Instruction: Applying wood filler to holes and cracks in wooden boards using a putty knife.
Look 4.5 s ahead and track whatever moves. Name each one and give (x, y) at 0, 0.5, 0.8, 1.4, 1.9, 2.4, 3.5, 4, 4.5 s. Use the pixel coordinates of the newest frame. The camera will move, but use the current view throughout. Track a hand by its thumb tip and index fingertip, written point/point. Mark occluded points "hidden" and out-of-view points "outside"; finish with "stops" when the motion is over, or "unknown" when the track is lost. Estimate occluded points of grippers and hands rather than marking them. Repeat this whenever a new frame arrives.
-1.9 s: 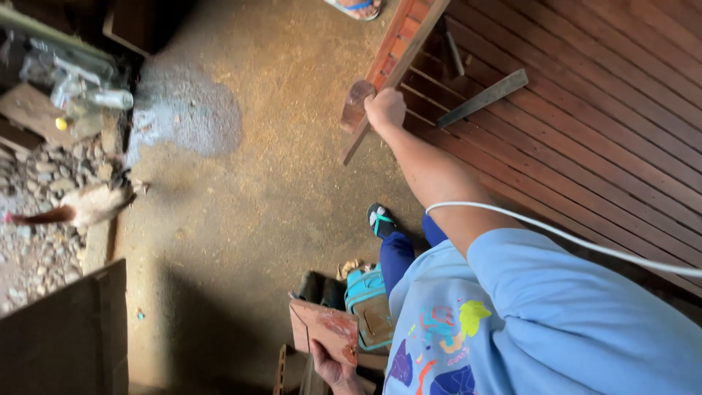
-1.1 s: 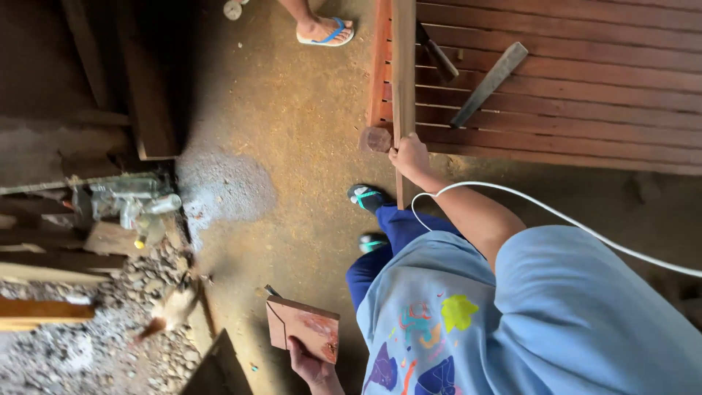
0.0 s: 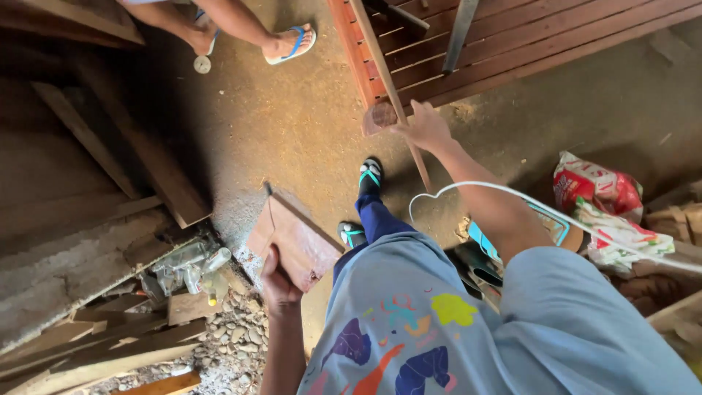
long curved wooden board: (371, 42) (366, 19) stops
square wooden palette with filler: (294, 241) (365, 94) (367, 77) outside outside outside (257, 27) (261, 23) (260, 13)
black-handled putty knife: (268, 189) (372, 10) (418, 9) outside outside outside outside outside outside
left hand: (267, 239)/(286, 228) (335, 76)/(359, 82) (342, 51)/(365, 67) outside outside outside/(250, 5) (242, 23)/(246, 35) (247, 22)/(250, 32) (246, 11)/(250, 22)
right hand: (392, 126)/(411, 102) (371, 67)/(359, 72) outside outside outside outside outside outside outside

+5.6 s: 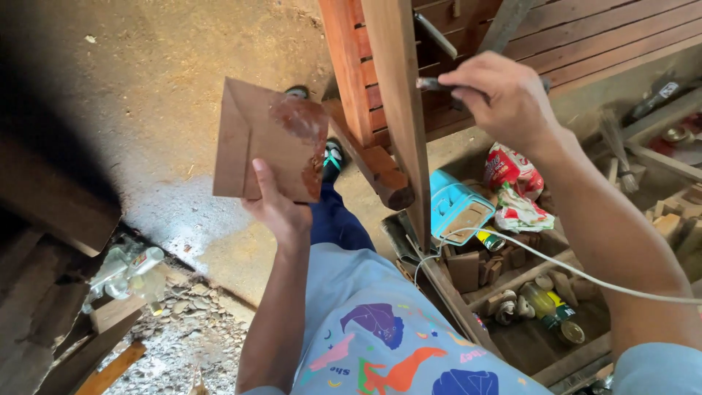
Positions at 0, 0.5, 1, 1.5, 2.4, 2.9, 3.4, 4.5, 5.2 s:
square wooden palette with filler: (271, 140) (270, 144) (265, 147) (268, 150) (290, 166) (312, 202) (462, 361) (344, 355) (356, 360)
black-handled putty knife: (472, 86) (480, 44) (458, 87) (445, 123) (460, 113) (533, 187) (573, 286) (348, 320) hidden
left hand: (258, 164)/(236, 156) (257, 165)/(232, 157) (250, 167)/(227, 157) (253, 171)/(228, 161) (274, 183)/(263, 166) (291, 203)/(274, 194) (458, 381)/(451, 337) (339, 362)/(333, 344) (348, 393)/(346, 369)
right hand: (457, 87)/(442, 77) (447, 48)/(432, 50) (440, 83)/(438, 58) (424, 101)/(423, 78) (436, 87)/(437, 80) (525, 158)/(535, 131) (602, 268)/(607, 263) (447, 250)/(440, 252) (428, 237)/(418, 255)

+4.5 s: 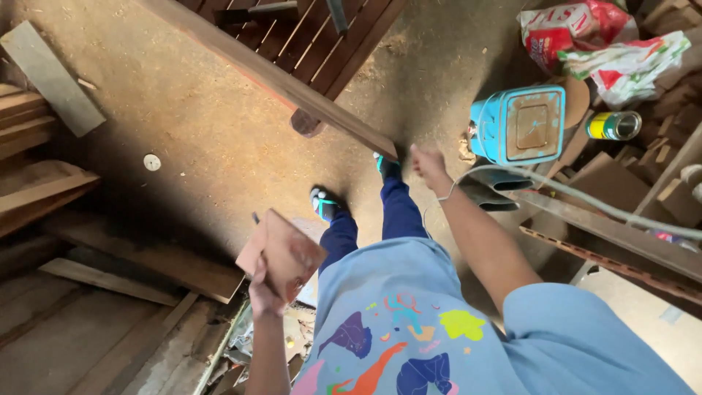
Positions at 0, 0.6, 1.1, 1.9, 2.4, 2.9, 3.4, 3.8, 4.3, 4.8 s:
long curved wooden board: (258, 69) (225, 44) (230, 42) (291, 1) (302, 27) (295, 31) (301, 26) stops
square wooden palette with filler: (281, 256) (306, 264) (312, 275) (322, 295) (338, 260) (341, 232) (342, 217) (355, 216) (378, 198) (436, 172)
black-handled putty knife: (257, 219) hidden hidden hidden hidden (305, 201) (310, 178) (325, 174) (357, 155) (411, 131)
left hand: (261, 255)/(267, 250) (294, 289)/(307, 277) unknown
right hand: (412, 145)/(414, 153) (388, 147)/(391, 168) (393, 131)/(394, 152) (453, 10)/(470, 30) (440, 37)/(446, 53) (438, 48)/(443, 62) (500, 40)/(471, 62) (499, 61)/(492, 68) (510, 82)/(508, 96) (502, 65)/(502, 67)

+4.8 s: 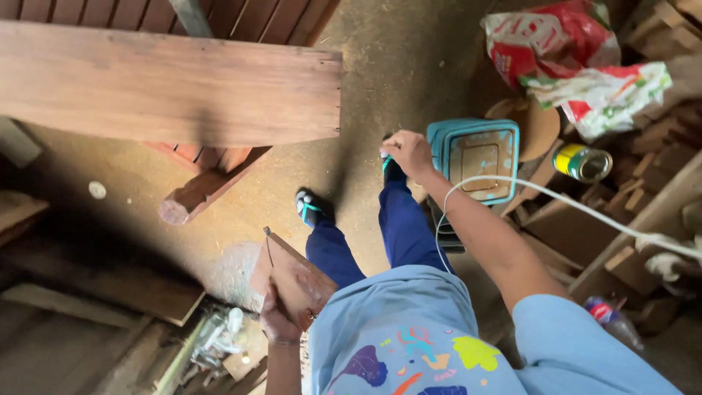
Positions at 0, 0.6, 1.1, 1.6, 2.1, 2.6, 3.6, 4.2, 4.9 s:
long curved wooden board: (148, 86) (148, 86) (211, 108) (186, 103) (90, 167) (34, 206) (137, 121) (187, 92) (194, 44)
square wooden palette with filler: (292, 280) (303, 295) (302, 304) (297, 313) (258, 369) outside (243, 362) (289, 151) (328, 17)
black-handled putty knife: (268, 232) (267, 261) (267, 276) (256, 289) (205, 362) hidden hidden hidden outside
left hand: (269, 285)/(279, 271) (283, 307)/(296, 292) (285, 317)/(295, 302) (280, 330)/(290, 312) outside/(250, 367) outside (225, 383)/(234, 355) (259, 156)/(272, 151) (303, 6)/(309, 20)
right hand: (382, 145)/(384, 147) (342, 90)/(367, 97) (303, 104)/(292, 104) (292, 94)/(281, 104) (143, 176)/(147, 184) outside (218, 31)/(235, 24) outside outside

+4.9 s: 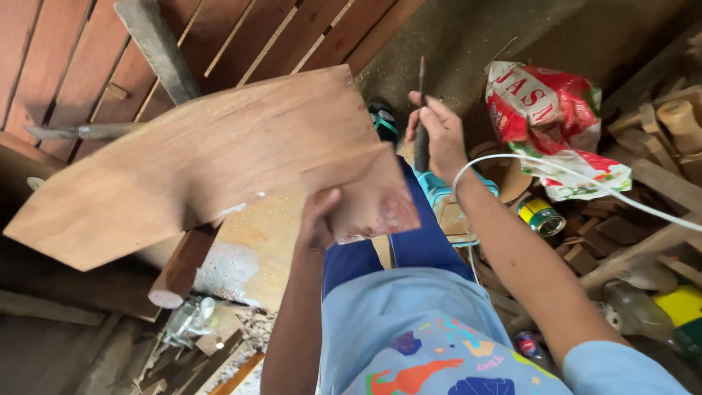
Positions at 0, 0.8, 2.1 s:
square wooden palette with filler: (360, 195) (241, 59) (234, 61)
black-handled putty knife: (421, 121) (362, 111) (375, 100)
left hand: (337, 186)/(338, 185) (201, 60)/(221, 55) (199, 59)/(217, 54)
right hand: (417, 113)/(405, 109) (357, 114)/(357, 95) (372, 102)/(369, 89)

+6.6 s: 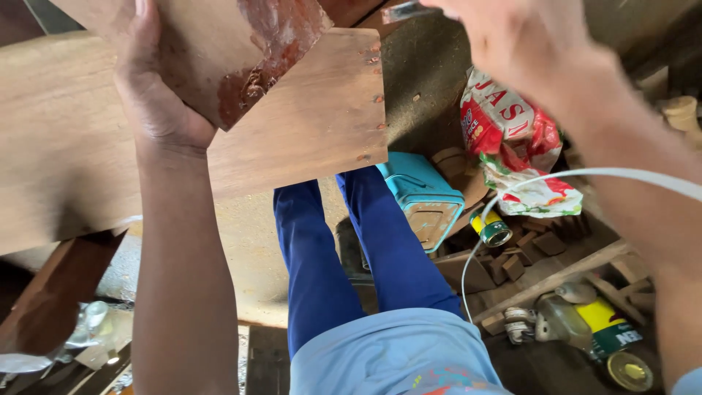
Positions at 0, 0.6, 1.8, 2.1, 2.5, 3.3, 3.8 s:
square wooden palette with filler: (214, 38) (216, 28) (259, 41) (264, 43) (253, 40) (208, 33) (202, 31)
black-handled putty knife: hidden (403, 112) (353, 143) (355, 143) (391, 189) (400, 112) (408, 112)
left hand: (145, 2)/outside outside (225, 35)/(219, 5) (241, 41)/(232, 24) (220, 38)/(208, 7) (153, 33)/outside (145, 31)/outside

